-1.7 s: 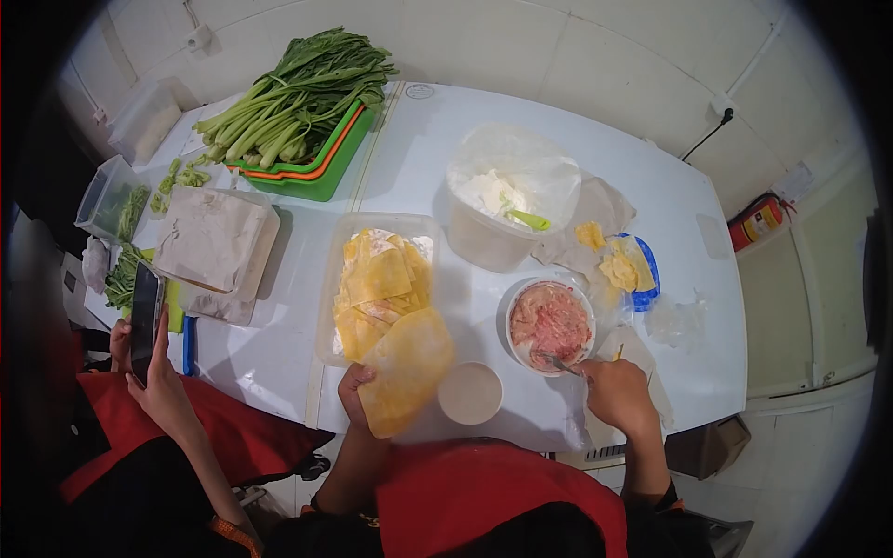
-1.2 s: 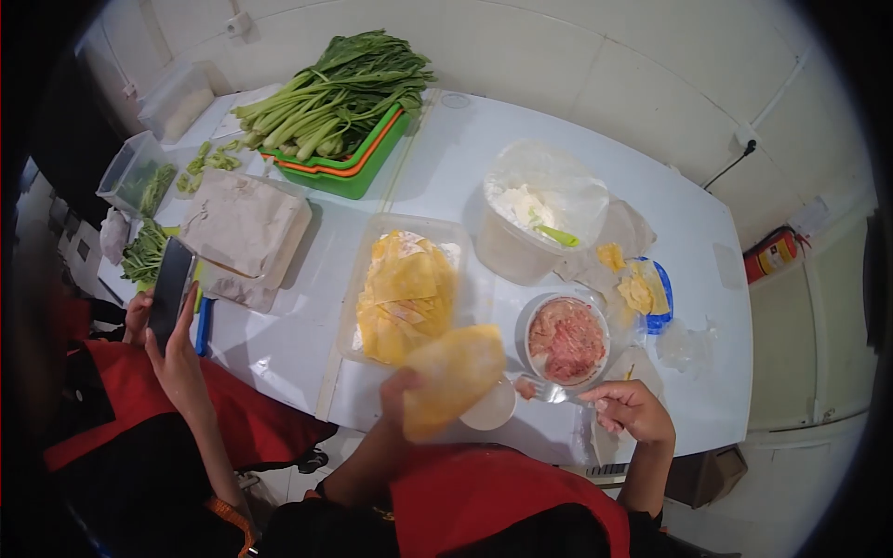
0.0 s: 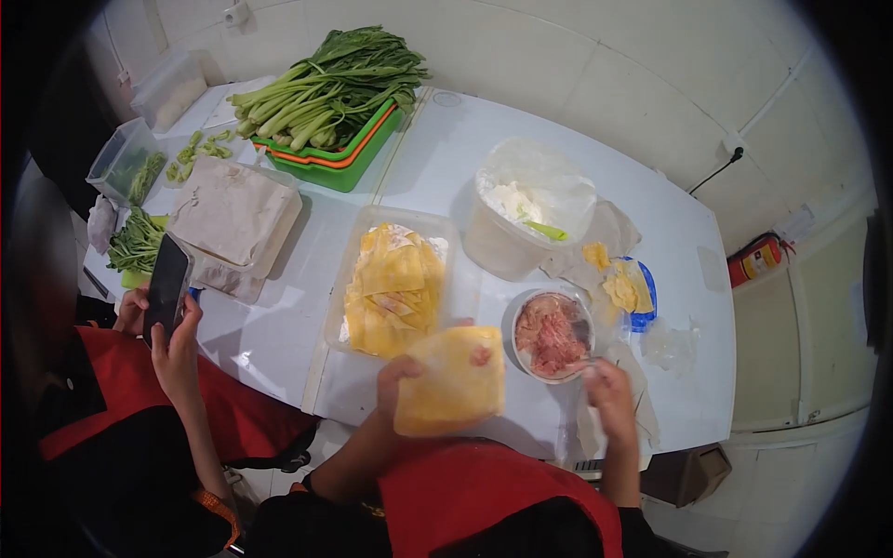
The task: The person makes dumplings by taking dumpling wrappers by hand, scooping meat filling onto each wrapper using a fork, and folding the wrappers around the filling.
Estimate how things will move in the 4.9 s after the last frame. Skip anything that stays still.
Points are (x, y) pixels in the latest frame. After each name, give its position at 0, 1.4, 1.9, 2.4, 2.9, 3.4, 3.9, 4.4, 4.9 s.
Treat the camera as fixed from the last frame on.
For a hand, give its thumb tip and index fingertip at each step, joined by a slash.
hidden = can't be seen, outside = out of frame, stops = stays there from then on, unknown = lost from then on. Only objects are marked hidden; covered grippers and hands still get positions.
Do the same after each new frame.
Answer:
metal fork: (572, 368) (457, 334) (444, 340) (473, 334) (478, 353) (491, 343) (497, 357) (584, 368) (378, 217)
stack of yellow dumpling wrappers: (449, 381) (432, 373) (433, 368) (426, 380) (448, 397) (445, 394) (438, 385) (343, 369) (284, 391)
yellow dumpling wrapper with meat filling: (460, 374) (442, 356) (444, 349) (446, 359) (481, 386) (488, 393) (475, 381) (526, 410) (378, 265)
left hand: (418, 364)/(462, 327) (429, 374)/(454, 339) (426, 373)/(447, 350) (370, 341)/(434, 325) (457, 372)/(478, 364) (471, 380)/(470, 381) (450, 369)/(450, 361) (319, 355)/(331, 344) (258, 376)/(263, 365)
right hand: (584, 369)/(573, 370) (461, 369)/(474, 354) (456, 372)/(469, 365) (479, 364)/(483, 357) (519, 368)/(510, 354) (519, 359)/(512, 349) (518, 372)/(512, 358) (553, 385)/(551, 374) (403, 248)/(406, 246)

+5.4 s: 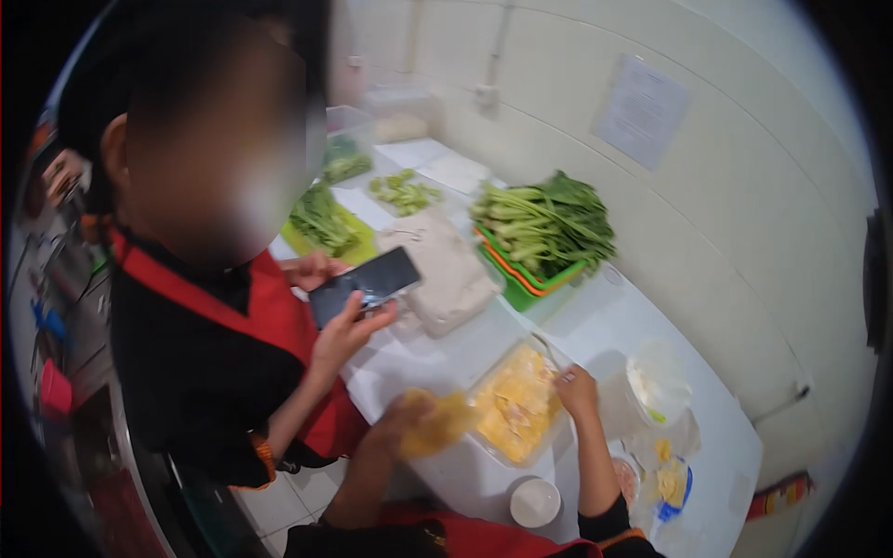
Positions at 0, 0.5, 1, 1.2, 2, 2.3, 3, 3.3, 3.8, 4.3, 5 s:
metal fork: (553, 357) (551, 414) (572, 412) (603, 412) (636, 424) (633, 389) (648, 463) (606, 509) (605, 514) (601, 512) (611, 525)
stack of yellow dumpling wrappers: (435, 423) (496, 455) (517, 473) (527, 454) (522, 453) (528, 456) (533, 450) (523, 445) stops
torn yellow wrapper piece: hidden hidden hidden hidden (603, 445) (614, 419) hidden hidden hidden hidden hidden
left hand: (430, 403)/(433, 402) (509, 439)/(517, 430) (502, 443)/(533, 449) (483, 424)/(527, 426) (512, 422)/(538, 413) (519, 427)/(539, 416) (514, 431)/(541, 410) (492, 422)/(526, 407) (495, 429)/(524, 420) stops
right hand: (561, 379)/(565, 377) (529, 457)/(527, 442) (550, 459)/(556, 450) (573, 462)/(578, 443) (633, 433)/(637, 426) (642, 413)/(640, 402) (645, 498)/(644, 484) (611, 532)/(612, 517) (610, 535)/(606, 522) (607, 536)/(602, 522) (618, 542)/(612, 526)

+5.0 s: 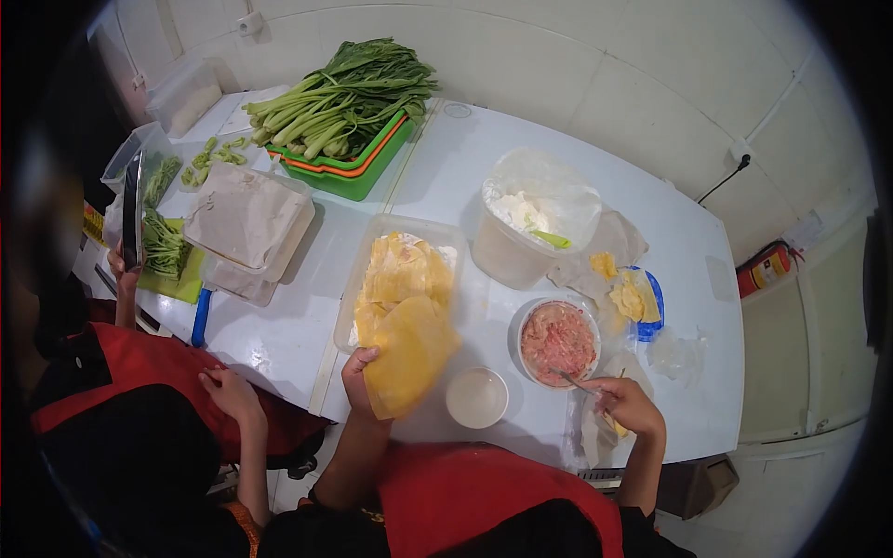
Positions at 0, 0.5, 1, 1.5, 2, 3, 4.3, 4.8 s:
metal fork: (579, 385) (568, 382) (508, 366) (531, 373) (506, 318) (428, 343) (353, 403) (364, 250)
stack of yellow dumpling wrappers: (410, 354) (423, 361) (441, 386) (432, 401) (440, 392) (416, 389) (353, 359) (279, 360)
yellow dumpling wrapper with meat filling: hidden hidden (454, 376) (451, 390) (459, 377) (439, 365) (361, 384) (383, 281)
left hand: (372, 349)/(399, 322) (382, 362)/(411, 327) (416, 395)/(451, 363) (404, 391)/(453, 368) (416, 387)/(446, 365) (414, 398)/(446, 348) (318, 358)/(348, 325) (252, 376)/(264, 347)
right hand: (599, 402)/(581, 386) (592, 396)/(574, 379) (557, 383)/(534, 371) (585, 377)/(565, 367) (491, 359)/(497, 352) (444, 377)/(459, 364) (378, 397)/(375, 377) (391, 268)/(395, 258)

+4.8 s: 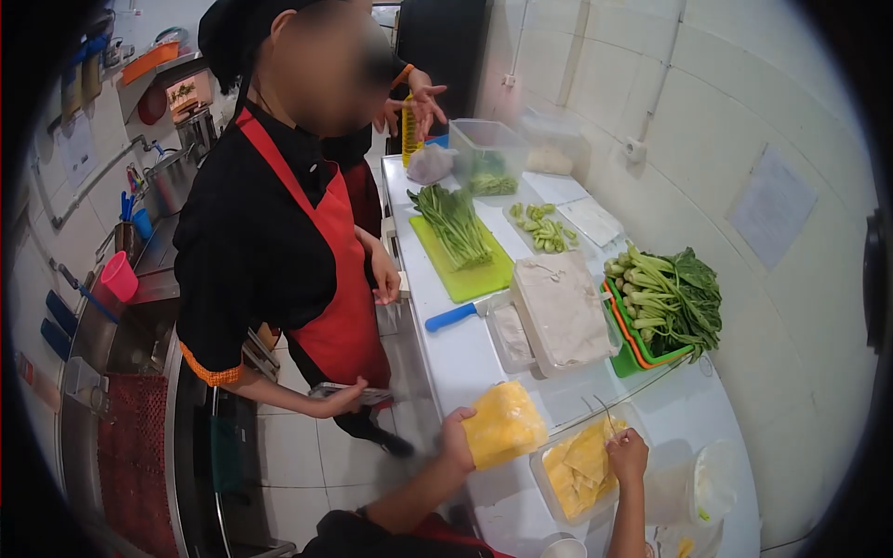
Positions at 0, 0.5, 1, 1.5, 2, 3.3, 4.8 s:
metal fork: (608, 418) (630, 441) (623, 458) (637, 467) (653, 473) (652, 448) (651, 445)
stack of yellow dumpling wrappers: (502, 424) (542, 445) (567, 501) (569, 511) (601, 446) (639, 402) (640, 401)
left hand: (473, 411)/(498, 404) (522, 432)/(554, 427) (562, 491)/(580, 492) (563, 498)/(577, 505) (589, 423)/(622, 414) (637, 382)/(653, 380) (636, 381)/(652, 383)
right hand: (611, 445)/(619, 441) (626, 462)/(630, 461) (604, 495)/(605, 491) (610, 498)/(614, 498) (639, 492)/(633, 497) (638, 469)/(632, 478) (637, 469)/(630, 476)

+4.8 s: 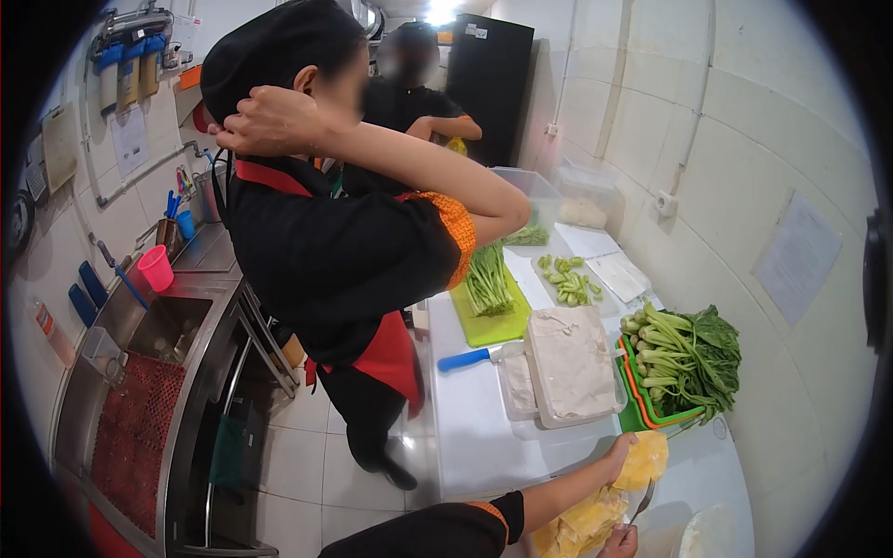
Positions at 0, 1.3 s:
metal fork: (642, 505) outside
stack of yellow dumpling wrappers: (640, 460) (615, 524)
left hand: (639, 439)/(656, 443) (606, 487)/(635, 494)
right hand: (623, 528)/(615, 535) outside

